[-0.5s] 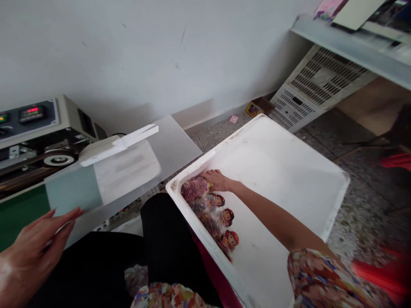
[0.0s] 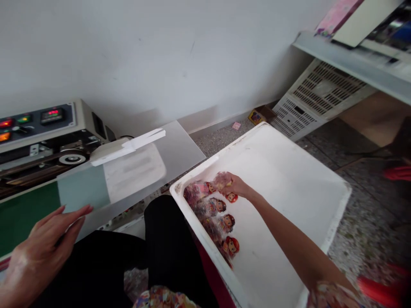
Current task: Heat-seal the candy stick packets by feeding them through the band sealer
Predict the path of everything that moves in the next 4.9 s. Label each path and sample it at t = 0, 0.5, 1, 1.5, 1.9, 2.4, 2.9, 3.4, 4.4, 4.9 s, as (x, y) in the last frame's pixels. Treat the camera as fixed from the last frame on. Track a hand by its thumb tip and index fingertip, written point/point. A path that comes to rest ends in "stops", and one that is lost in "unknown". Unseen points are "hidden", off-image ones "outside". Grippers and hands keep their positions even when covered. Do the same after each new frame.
bunch of yellow candy stick packets: (186, 183) (164, 174) (133, 161) (132, 166) (133, 169) (132, 169) (134, 171) (132, 170) (134, 166) (136, 164)
yellow candy stick packet: hidden hidden hidden hidden (94, 183) (84, 185) (83, 186) (82, 183) outside outside
yellow candy stick packet: hidden hidden hidden hidden hidden hidden hidden (91, 179) (60, 196) outside

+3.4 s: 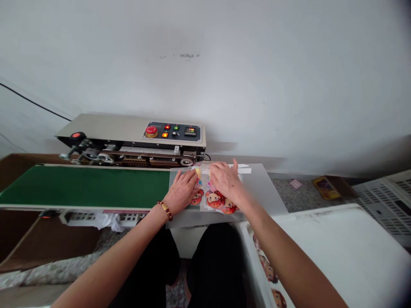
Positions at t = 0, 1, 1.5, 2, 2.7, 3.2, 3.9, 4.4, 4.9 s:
bunch of yellow candy stick packets: (222, 190) (226, 189) (230, 188) (230, 188) (230, 188) (221, 187) (228, 187) (234, 185) (234, 185)
yellow candy stick packet: (196, 186) (96, 181) (96, 181) hidden hidden hidden hidden hidden hidden
yellow candy stick packet: (213, 189) (175, 185) (113, 182) (113, 182) hidden hidden hidden hidden hidden
yellow candy stick packet: hidden (207, 188) (200, 190) (199, 190) (149, 182) (89, 181) hidden hidden hidden
yellow candy stick packet: hidden hidden hidden hidden (204, 188) (189, 186) (110, 182) (110, 182) hidden
yellow candy stick packet: hidden hidden hidden hidden hidden hidden (195, 186) (140, 182) (140, 182)
yellow candy stick packet: hidden hidden hidden hidden hidden hidden hidden (197, 185) (163, 183)
left hand: (195, 187)/(198, 177) (176, 187)/(181, 175) (198, 190)/(203, 178) (198, 190)/(202, 178) (176, 183)/(181, 177) (189, 185)/(192, 177) (196, 184)/(199, 177) (187, 184)/(193, 175) (166, 185)/(171, 176)
right hand: (214, 173)/(206, 172) (214, 180)/(204, 174) (205, 173)/(198, 172) (208, 171)/(199, 169) (202, 178)/(197, 176) (214, 184)/(208, 176) (228, 182)/(218, 174) (205, 181)/(197, 174) (206, 182)/(200, 177)

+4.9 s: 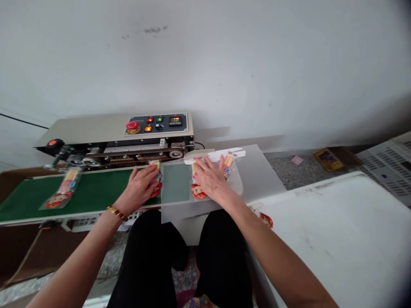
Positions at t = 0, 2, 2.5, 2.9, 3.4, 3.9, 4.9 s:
bunch of pink candy stick packets: hidden (254, 219) (252, 217) (254, 219) (304, 217) (216, 169) (209, 172)
right hand: (198, 172)/(192, 168) (282, 244)/(274, 228) (260, 226)/(252, 210) (263, 229)/(257, 217) (296, 222)/(293, 210) (209, 166)/(217, 165) (207, 172)/(199, 164)

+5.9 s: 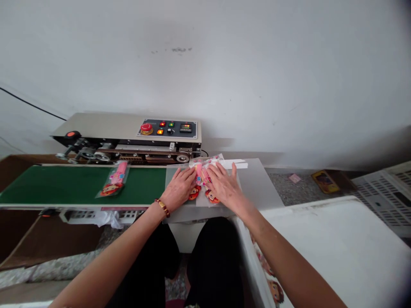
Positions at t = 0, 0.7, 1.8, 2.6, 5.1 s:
pink candy stick packet: (196, 181) (124, 179) hidden hidden hidden
pink candy stick packet: hidden (200, 181) (92, 177) hidden hidden
pink candy stick packet: hidden hidden (181, 180) (87, 179) hidden
left hand: (194, 182)/(199, 173) (194, 181)/(199, 171) (181, 181)/(185, 172) (181, 181)/(186, 171) unknown
right hand: (207, 178)/(203, 170) (206, 173)/(200, 169) (210, 179)/(204, 170) (216, 181)/(211, 170) (274, 306)/(263, 287)

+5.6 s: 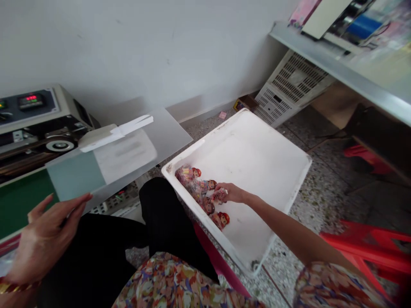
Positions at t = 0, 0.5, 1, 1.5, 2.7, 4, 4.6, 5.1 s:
bunch of blue candy stick packets: (218, 196) (134, 151) (117, 148) (108, 152) (100, 156) (116, 147) (108, 149) (114, 150)
blue candy stick packet: hidden hidden hidden (84, 164) outside hidden hidden hidden
blue candy stick packet: hidden hidden hidden hidden (76, 167) outside hidden hidden
blue candy stick packet: hidden hidden hidden hidden hidden (33, 189) outside outside
blue candy stick packet: hidden hidden hidden hidden hidden (90, 162) (62, 177) outside
left hand: (80, 210)/(89, 194) (105, 170)/(104, 154) (118, 161)/(109, 142) (103, 168)/(98, 151) (90, 168)/(90, 154) (46, 182)/(51, 170) (64, 177)/(66, 163) (99, 162)/(101, 148)
right hand: (219, 201)/(214, 193) (132, 153)/(136, 146) (112, 142)/(125, 125) (113, 153)/(106, 144) (108, 152)/(105, 151) (90, 162)/(88, 159) (103, 153)/(101, 154) (119, 143)/(108, 141)

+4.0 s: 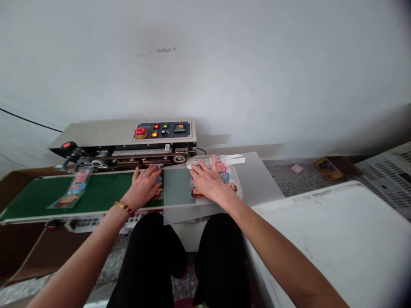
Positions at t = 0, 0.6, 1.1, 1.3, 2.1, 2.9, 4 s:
bunch of blue candy stick packets: (222, 178) (214, 177) (217, 179) (212, 179) (209, 180) (222, 177) (222, 177)
blue candy stick packet: (155, 182) (83, 189) (83, 189) hidden hidden hidden hidden
blue candy stick packet: (198, 181) (173, 182) (112, 187) hidden hidden hidden hidden
blue candy stick packet: hidden hidden (200, 181) (90, 188) hidden hidden hidden
blue candy stick packet: hidden hidden hidden (178, 182) (80, 190) hidden hidden
blue candy stick packet: hidden hidden hidden hidden (197, 183) (166, 181) hidden
blue candy stick packet: hidden hidden hidden hidden hidden (197, 181) (183, 183)
left hand: (162, 180)/(166, 172) (172, 182)/(176, 171) (198, 181)/(202, 170) (177, 183)/(182, 172) (194, 183)/(198, 173) (165, 184)/(169, 172) unknown
right hand: (193, 179)/(190, 175) (204, 176)/(199, 174) (219, 173)/(209, 166) (214, 175)/(202, 168) (208, 175)/(201, 170) (195, 177)/(192, 174) (181, 180)/(177, 176)

